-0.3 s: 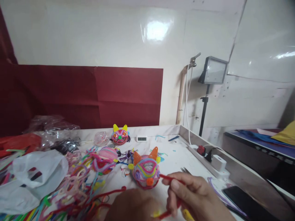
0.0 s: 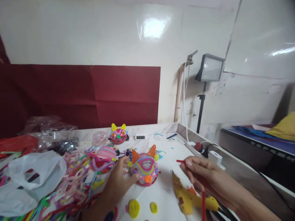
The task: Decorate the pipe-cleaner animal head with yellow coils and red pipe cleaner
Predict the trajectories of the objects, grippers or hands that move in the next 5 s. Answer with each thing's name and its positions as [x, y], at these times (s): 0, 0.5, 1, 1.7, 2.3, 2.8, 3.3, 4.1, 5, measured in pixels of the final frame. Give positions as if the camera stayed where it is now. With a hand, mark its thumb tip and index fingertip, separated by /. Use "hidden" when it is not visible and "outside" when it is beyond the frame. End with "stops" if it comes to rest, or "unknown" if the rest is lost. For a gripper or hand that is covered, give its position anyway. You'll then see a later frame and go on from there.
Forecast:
multicolored pipe-cleaner animal head with orange ears: [145, 169] [146, 169] [145, 169] [158, 216] outside [129, 220] [123, 210] outside outside
long red pipe cleaner: [203, 193] [173, 198] outside stops
left hand: [136, 172]/[129, 159] [138, 171]/[128, 159] [142, 181]/[132, 155] unknown
right hand: [183, 159]/[187, 175] [160, 169]/[165, 169] [152, 178]/[152, 169] outside/[162, 181] outside/[153, 207] [163, 220]/[154, 198] outside/[145, 218] outside [125, 199]/[115, 188]

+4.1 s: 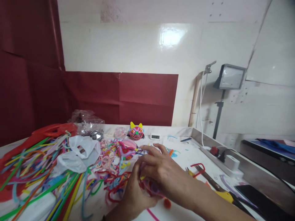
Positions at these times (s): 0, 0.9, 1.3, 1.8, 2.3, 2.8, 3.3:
multicolored pipe-cleaner animal head with orange ears: [150, 183] [156, 178] [157, 183] [156, 183] [155, 181] [156, 183] [155, 180]
left hand: [157, 192]/[142, 159] [157, 193]/[141, 157] [156, 195]/[144, 161] [157, 198]/[144, 164] [159, 196]/[145, 167] [160, 195]/[142, 158] [155, 195]/[143, 159]
right hand: [142, 177]/[141, 180] [160, 162]/[154, 154] [154, 170]/[154, 166] [155, 169]/[154, 170] [154, 165]/[153, 168] [160, 174]/[156, 163] [168, 175]/[160, 173]

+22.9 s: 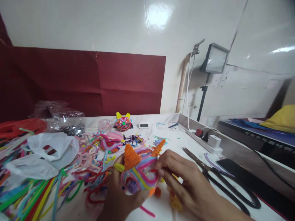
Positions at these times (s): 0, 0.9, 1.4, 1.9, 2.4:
multicolored pipe-cleaner animal head with orange ears: [140, 173] [140, 175] [140, 176] [137, 174] [132, 170]
long red pipe cleaner: [160, 167] [204, 169] [210, 178] [211, 181] [199, 177]
left hand: [143, 183]/[127, 157] [146, 185]/[128, 155] [145, 184]/[126, 155] [142, 183]/[124, 155] [132, 171]/[120, 155]
right hand: [162, 170]/[155, 176] [158, 174]/[156, 179] [158, 175]/[153, 173] [154, 173]/[150, 167] [147, 170]/[142, 165]

